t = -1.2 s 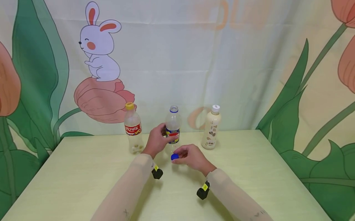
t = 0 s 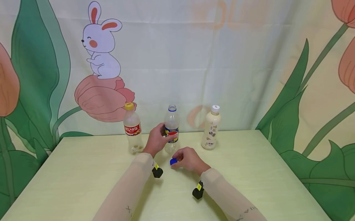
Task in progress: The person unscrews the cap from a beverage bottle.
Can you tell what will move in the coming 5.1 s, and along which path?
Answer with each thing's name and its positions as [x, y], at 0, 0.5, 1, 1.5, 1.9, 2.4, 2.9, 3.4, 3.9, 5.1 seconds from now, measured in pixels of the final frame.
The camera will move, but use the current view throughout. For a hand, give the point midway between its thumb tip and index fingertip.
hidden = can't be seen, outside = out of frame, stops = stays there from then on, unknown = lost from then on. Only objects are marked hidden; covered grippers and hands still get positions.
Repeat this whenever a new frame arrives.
left hand: [170, 127] [170, 127] [169, 129] [166, 132] [163, 135] [166, 139] [187, 141] [196, 136] [198, 130] [202, 128]
right hand: [169, 157] [169, 157] [169, 157] [170, 153] [178, 145] [184, 140] [196, 124] [209, 105] [210, 105] [207, 109]

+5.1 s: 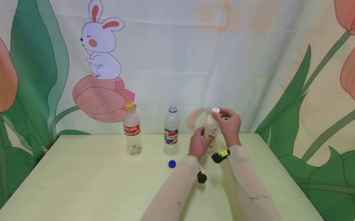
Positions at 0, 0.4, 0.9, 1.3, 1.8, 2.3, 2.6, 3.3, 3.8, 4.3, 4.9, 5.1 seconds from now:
cream milk tea bottle: [211, 131] [210, 132] [208, 133] [204, 136] [193, 147] [183, 156] [177, 161] [176, 165] [176, 167] [175, 167] [175, 170] [175, 166]
white bottle cap: [216, 110] [214, 111] [214, 111] [208, 112] [196, 121] [187, 130] [183, 135] [179, 139] [178, 140] [178, 139] [178, 143] [178, 138]
left hand: [202, 130] [202, 131] [200, 133] [196, 136] [187, 145] [179, 154] [175, 157] [174, 161] [174, 163] [174, 164] [173, 166] [173, 163]
right hand: [207, 111] [206, 111] [205, 111] [199, 112] [188, 120] [179, 129] [175, 134] [171, 138] [171, 139] [171, 138] [170, 140] [170, 137]

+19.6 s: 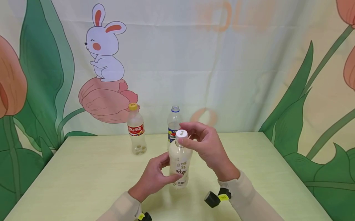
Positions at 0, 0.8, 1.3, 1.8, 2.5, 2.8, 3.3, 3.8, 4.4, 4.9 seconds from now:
cream milk tea bottle: [179, 161] [180, 161] [179, 161] [180, 161] [181, 161] [184, 159] [192, 145] [199, 136] [202, 133] [202, 131]
white bottle cap: [181, 134] [181, 133] [181, 133] [182, 133] [184, 132] [190, 131] [199, 142] [204, 155] [205, 162] [205, 165]
left hand: [178, 158] [178, 158] [178, 158] [178, 158] [179, 159] [182, 155] [189, 142] [194, 137] [195, 131] [194, 130]
right hand: [175, 131] [175, 133] [174, 131] [176, 133] [177, 130] [182, 129] [190, 140] [195, 151] [196, 157] [197, 160]

